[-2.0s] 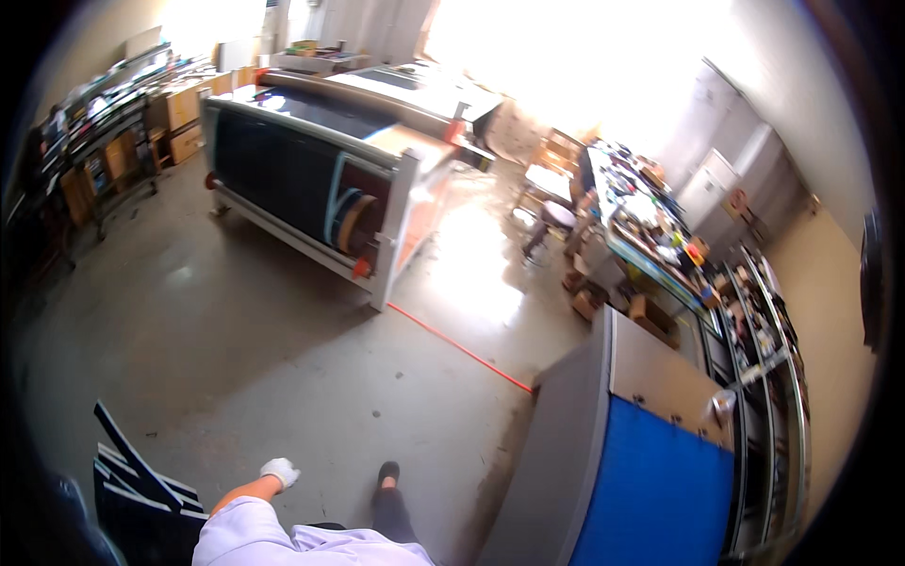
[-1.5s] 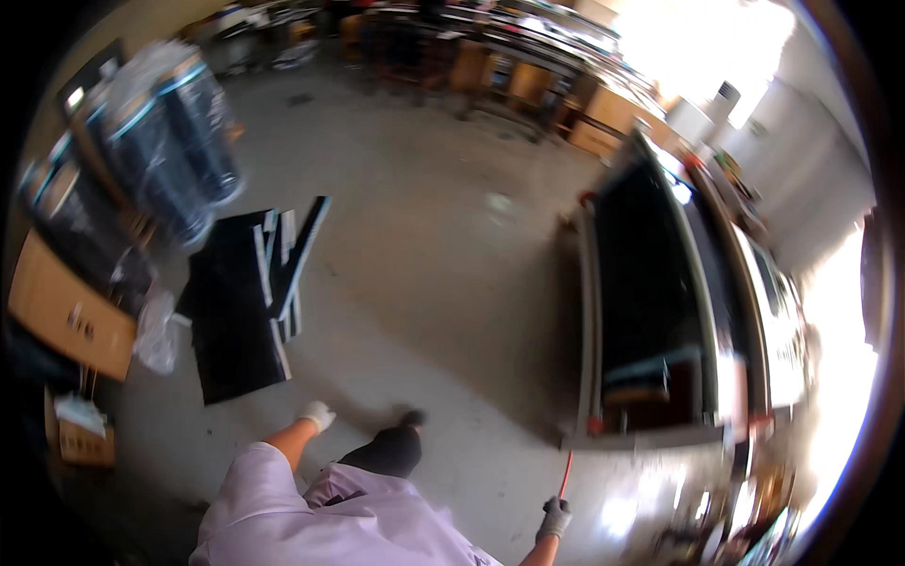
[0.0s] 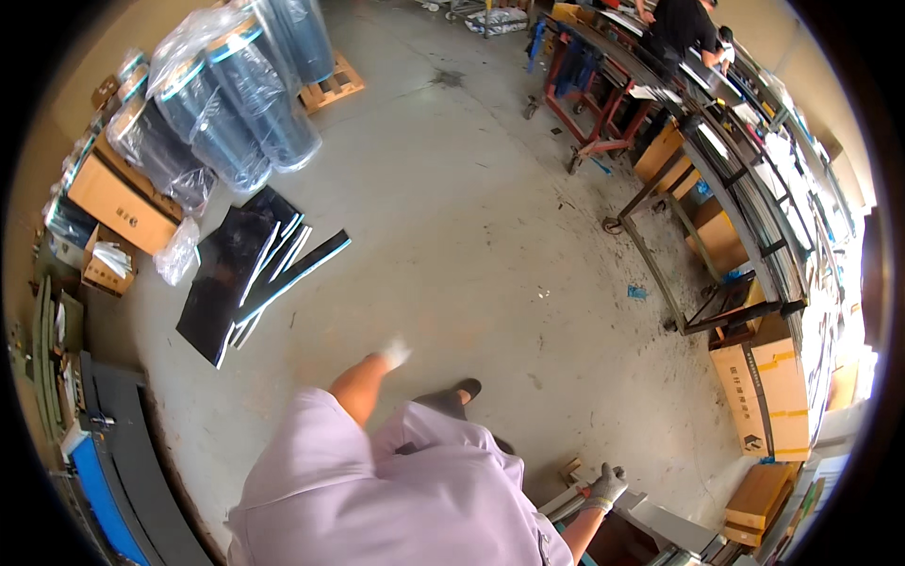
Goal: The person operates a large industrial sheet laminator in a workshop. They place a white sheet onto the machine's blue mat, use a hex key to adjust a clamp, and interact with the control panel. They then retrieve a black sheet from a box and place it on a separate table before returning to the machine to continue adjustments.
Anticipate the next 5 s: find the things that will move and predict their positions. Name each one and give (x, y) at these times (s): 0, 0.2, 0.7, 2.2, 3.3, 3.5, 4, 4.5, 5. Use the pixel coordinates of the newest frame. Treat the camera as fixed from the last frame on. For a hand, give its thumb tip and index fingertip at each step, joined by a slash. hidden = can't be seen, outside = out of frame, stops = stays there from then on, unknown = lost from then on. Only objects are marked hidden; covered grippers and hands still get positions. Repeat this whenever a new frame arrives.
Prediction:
left hand: (400, 355)/(390, 354) (576, 286)/(561, 286) (612, 307)/(604, 304) (741, 486)/(740, 481) unknown
right hand: (603, 458)/(607, 468) (653, 433)/(657, 443) (746, 421)/(743, 425) outside outside outside outside outside outside

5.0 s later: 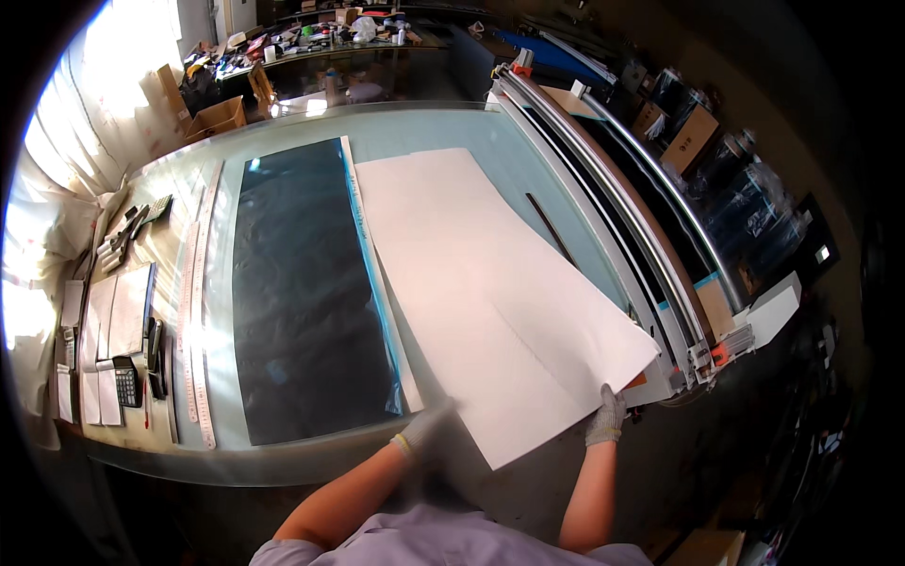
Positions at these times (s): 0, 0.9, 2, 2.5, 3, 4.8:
large white sheet: (481, 290) (341, 302) (280, 302) (364, 337) (475, 449) outside
black sheet with blue edge: (308, 287) (308, 287) (392, 291) (460, 268) (557, 366) (731, 526)
left hand: (452, 413)/(456, 412) (297, 378)/(285, 344) (246, 397)/(236, 379) (345, 445)/(349, 443) (319, 356)/(302, 342) (702, 442)/(706, 429)
right hand: (605, 385)/(605, 379) (444, 419)/(444, 413) (425, 405)/(405, 397) (523, 398)/(527, 390) (655, 486)/(660, 475) outside

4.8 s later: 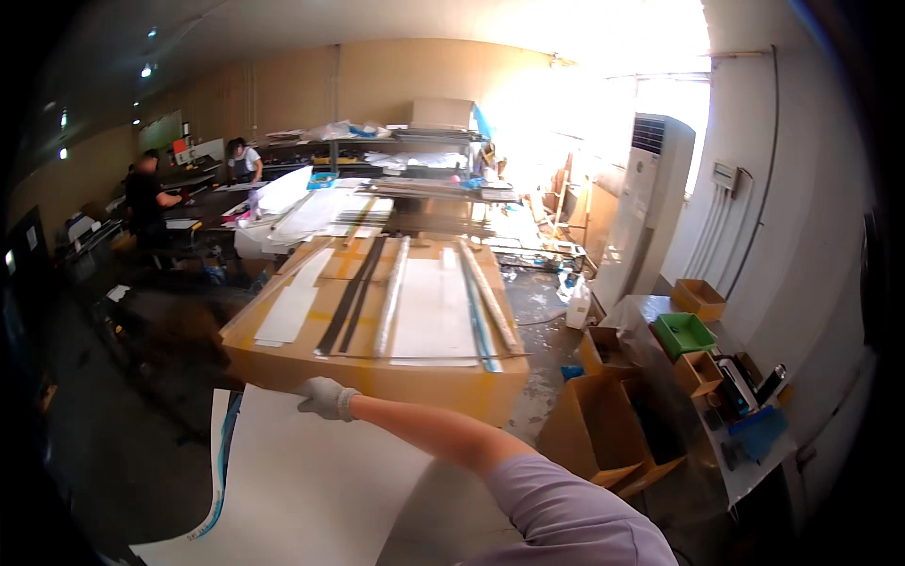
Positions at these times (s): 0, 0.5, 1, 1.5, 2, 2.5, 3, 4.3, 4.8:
large white sheet: (304, 488) (143, 450) (75, 445) hidden hidden hidden hidden hidden hidden
black sheet with blue edge: (223, 460) (77, 400) hidden hidden hidden hidden hidden hidden hidden
left hand: outside (115, 514)/(121, 525) unknown
right hand: (301, 408)/(295, 392) (145, 364)/(145, 357) (69, 371)/(66, 367) unknown

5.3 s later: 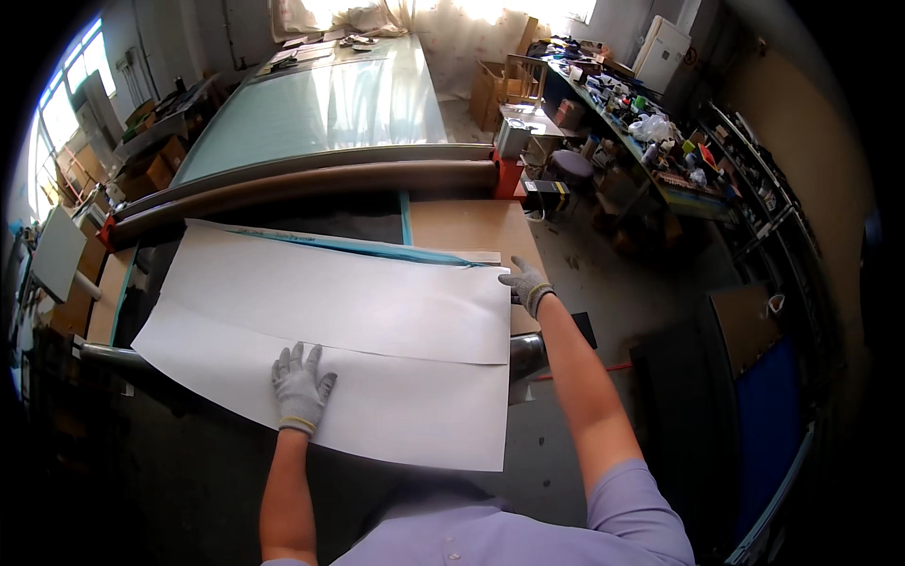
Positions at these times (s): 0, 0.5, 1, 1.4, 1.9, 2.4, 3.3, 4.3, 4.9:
narrow white-backed sheet: (339, 297) (317, 304) (416, 320) (606, 422) (718, 485) (777, 490) (762, 498) (762, 493) (765, 486)
large white sheet: (337, 385) (286, 368) (284, 365) (284, 365) (284, 365) hidden hidden hidden hidden
black sheet with blue edge: (361, 248) (333, 249) (333, 249) (333, 249) hidden hidden hidden hidden hidden
left hand: (333, 375)/(314, 348) (338, 372)/(318, 345) (415, 427)/(438, 420) (518, 464)/(521, 432) (708, 439)/(703, 424) (801, 441)/(805, 431) (736, 502)/(737, 499) (745, 494)/(756, 483) (726, 524)/(739, 507)
right hand: (499, 278)/(504, 262) (506, 278)/(511, 269) (616, 284)/(609, 261) (754, 433)/(750, 426) (726, 556)/(725, 554) outside (736, 548)/(734, 546) outside outside

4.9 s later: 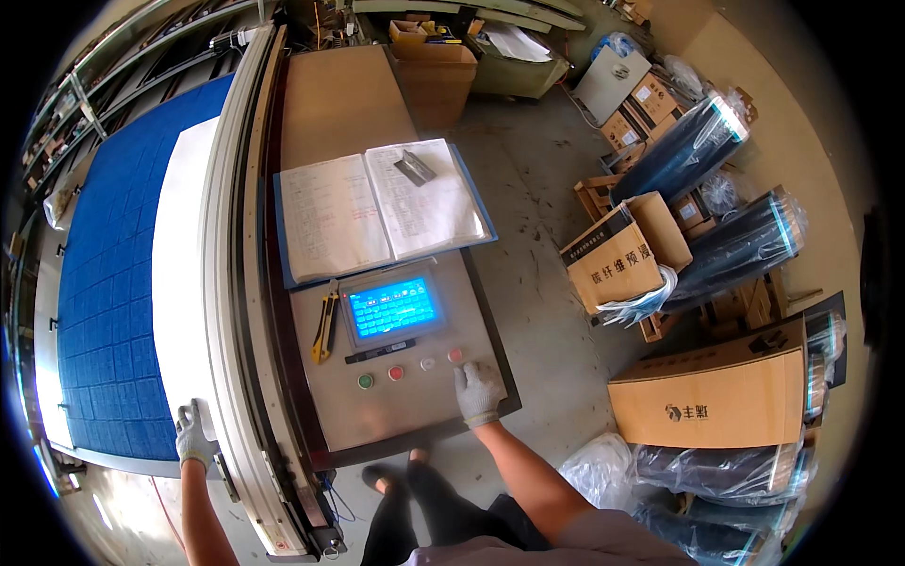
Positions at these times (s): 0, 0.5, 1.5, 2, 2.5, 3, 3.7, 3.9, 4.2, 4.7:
left hand: (215, 446)/(190, 399) (215, 444)/(190, 394) (205, 444)/(189, 403) (204, 441)/(191, 400) (199, 445)/(191, 400) stops
right hand: (458, 370)/(467, 376) (461, 365)/(469, 374) (382, 325)/(382, 305) (387, 331)/(384, 309) (407, 319)/(409, 300) (400, 326)/(396, 306) (417, 322)/(416, 305) (420, 322)/(420, 304) stops

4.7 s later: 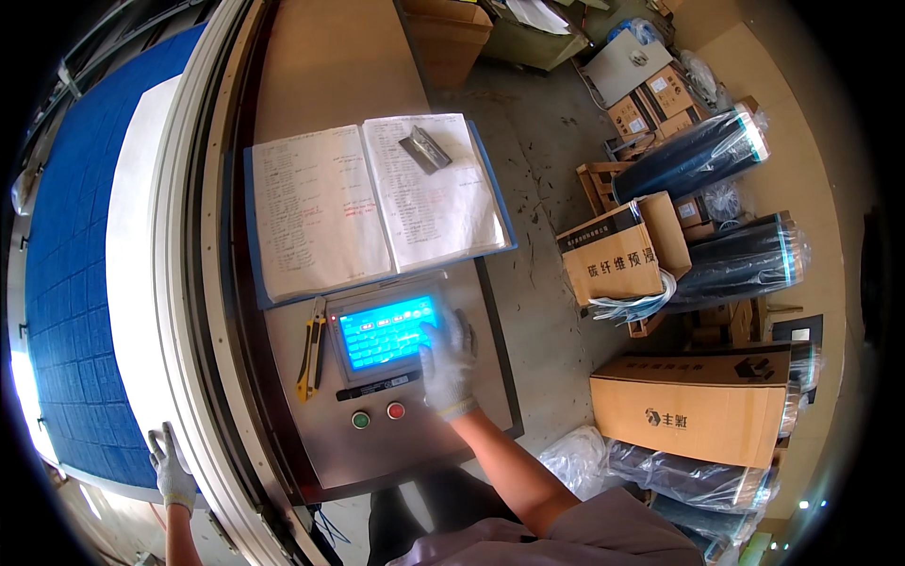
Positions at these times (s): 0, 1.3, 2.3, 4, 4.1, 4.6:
narrow white-backed sheet: hidden (131, 275) (132, 274) (140, 273) (136, 278) (142, 312)
right hand: (421, 346)/(427, 325) (407, 346)/(404, 327) (427, 349)/(424, 328) (448, 227)/(455, 209) (438, 287)/(443, 271) (388, 425)/(385, 412)

